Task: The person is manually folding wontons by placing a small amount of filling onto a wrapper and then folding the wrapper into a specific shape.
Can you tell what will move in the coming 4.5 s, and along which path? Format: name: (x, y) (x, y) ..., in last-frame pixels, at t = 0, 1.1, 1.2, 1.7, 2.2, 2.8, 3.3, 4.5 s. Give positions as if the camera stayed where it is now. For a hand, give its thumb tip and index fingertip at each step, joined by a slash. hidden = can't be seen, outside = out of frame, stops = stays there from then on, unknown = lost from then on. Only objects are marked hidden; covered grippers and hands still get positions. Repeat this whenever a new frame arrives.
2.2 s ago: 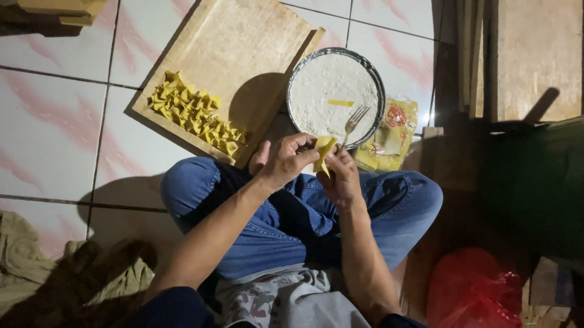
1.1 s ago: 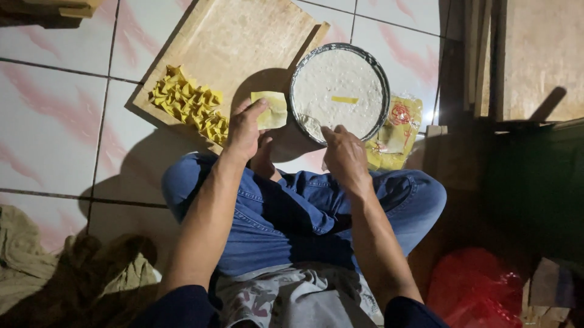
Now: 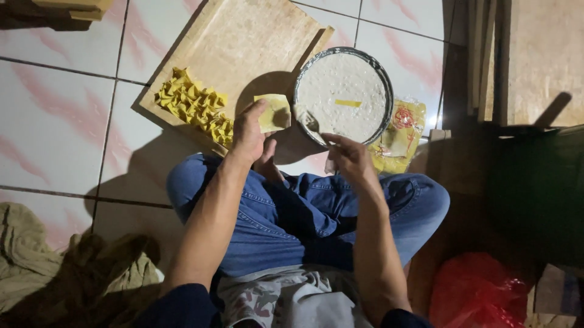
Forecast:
metal fork: (320, 133) (299, 126) (301, 123) (312, 128) (282, 133) (294, 135) (294, 140) (326, 135)
yellow wonton wrapper: (274, 112) (278, 117) (279, 117) (277, 115) (271, 108) (276, 113) (274, 115) (296, 144)
left hand: (268, 100)/(269, 110) (270, 103)/(272, 109) (274, 106)/(276, 111) (266, 100)/(270, 104) (257, 99)/(261, 101) (260, 94)/(266, 95) (257, 99)/(269, 103) (298, 128)/(297, 145)
right hand: (332, 152)/(324, 137) (330, 138)/(316, 135) (330, 133)/(319, 131) (332, 139)/(324, 133) (299, 147)/(289, 137) (311, 151)/(303, 141) (312, 155)/(302, 149) (345, 135)/(341, 134)

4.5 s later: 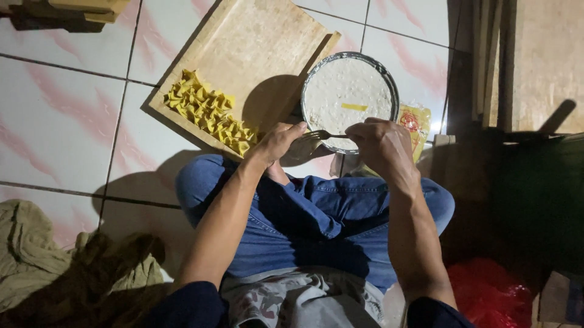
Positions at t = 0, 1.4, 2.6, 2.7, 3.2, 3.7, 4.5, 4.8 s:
metal fork: (332, 136) (328, 146) (350, 149) (351, 152) (372, 162) (381, 173) (377, 180) (363, 179)
yellow wonton wrapper: (302, 144) (296, 126) (313, 146) (315, 149) (329, 150) (336, 158) (332, 169) (327, 173)
left hand: (304, 128)/(303, 145) (277, 106)/(282, 111) (305, 128)/(311, 132) (308, 132)/(314, 137) (322, 168)/(317, 143) (327, 165)/(325, 160) (330, 171)/(327, 170) (326, 173)/(322, 176)
right hand: (351, 135)/(347, 135) (346, 158)/(342, 154) (322, 157)/(325, 151) (319, 157)/(324, 150) (339, 162)/(346, 154) (341, 168)/(349, 162) (330, 172)/(346, 162) (323, 174)/(340, 161)

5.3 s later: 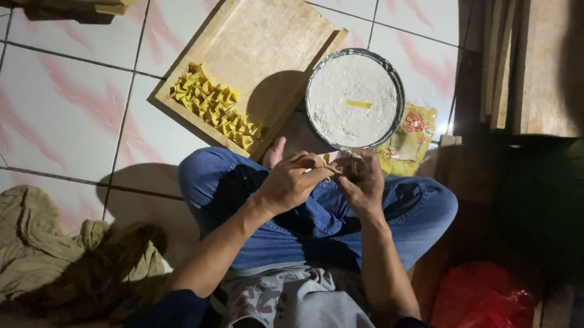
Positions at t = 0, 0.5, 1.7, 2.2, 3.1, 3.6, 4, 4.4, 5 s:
metal fork: (355, 167) (424, 134) (425, 135) (420, 140) (453, 121) (427, 132) (427, 133) (469, 134) (353, 142)
yellow wonton wrapper: (327, 166) (258, 94) hidden hidden hidden hidden hidden hidden hidden
yellow wonton wrapper: hidden hidden hidden hidden (417, 140) (403, 144) (392, 148) (341, 119) (294, 104)
yellow wonton wrapper: hidden hidden hidden hidden hidden hidden (403, 154) (428, 155) (406, 143)
left hand: (327, 168)/(337, 172) (254, 93)/(258, 93) (245, 102)/(241, 102) (257, 97)/(256, 95) (301, 103)/(303, 100) (411, 150)/(404, 153) (390, 150)/(385, 162) (334, 110)/(337, 116) (300, 90)/(292, 106)
right hand: (329, 173)/(350, 151) (400, 152)/(412, 138) (411, 141)/(420, 144) (407, 144)/(411, 142) (427, 145)/(433, 150) (404, 154)/(403, 163) (393, 150)/(398, 149) (436, 149)/(442, 156) (366, 160)/(355, 147)

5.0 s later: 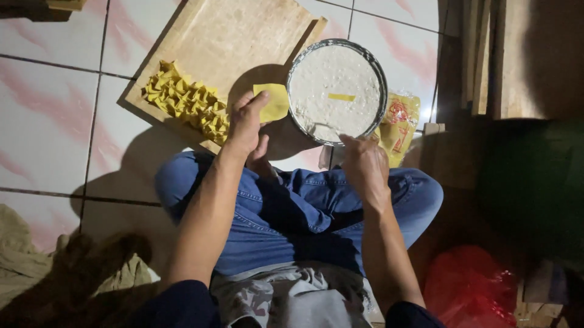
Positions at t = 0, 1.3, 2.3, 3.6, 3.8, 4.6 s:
metal fork: (336, 137) (334, 137) (297, 129) (298, 125) (301, 129) (316, 128)
yellow wonton wrapper: (271, 102) (272, 104) (268, 102) (278, 108) (278, 108) (294, 133)
left hand: (276, 87)/(268, 104) (267, 92)/(263, 108) (246, 87)/(265, 91) (266, 88)/(272, 95) (264, 90)/(270, 94) (298, 113)/(299, 127)
right hand: (349, 154)/(338, 141) (343, 151)/(337, 139) (310, 150)/(305, 140) (317, 143)/(308, 136) (320, 145)/(311, 140) (341, 132)/(333, 133)

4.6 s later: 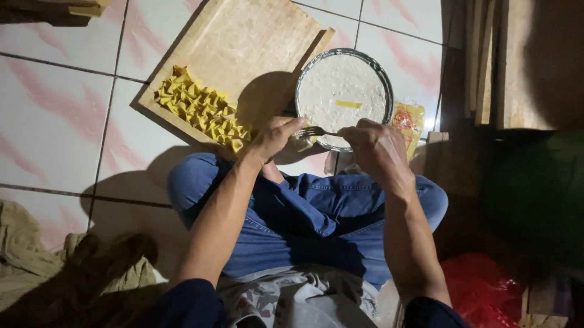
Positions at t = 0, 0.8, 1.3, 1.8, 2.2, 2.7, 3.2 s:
metal fork: (324, 133) (366, 124) (298, 133) (306, 147) (343, 157) (321, 157) (318, 161)
yellow wonton wrapper: (303, 137) (303, 131) (289, 108) (282, 106) (296, 124) (291, 129) (295, 135)
left hand: (307, 117)/(308, 131) (302, 115)/(301, 129) (278, 90)/(276, 90) (263, 87)/(274, 92) (285, 101)/(296, 109) (285, 111)/(292, 117) (291, 116)/(296, 119)
right hand: (348, 137)/(341, 138) (385, 138)/(380, 129) (311, 155)/(303, 140) (328, 168)/(320, 147) (332, 161)/(337, 154) (329, 168)/(324, 179) (331, 177)/(328, 174)

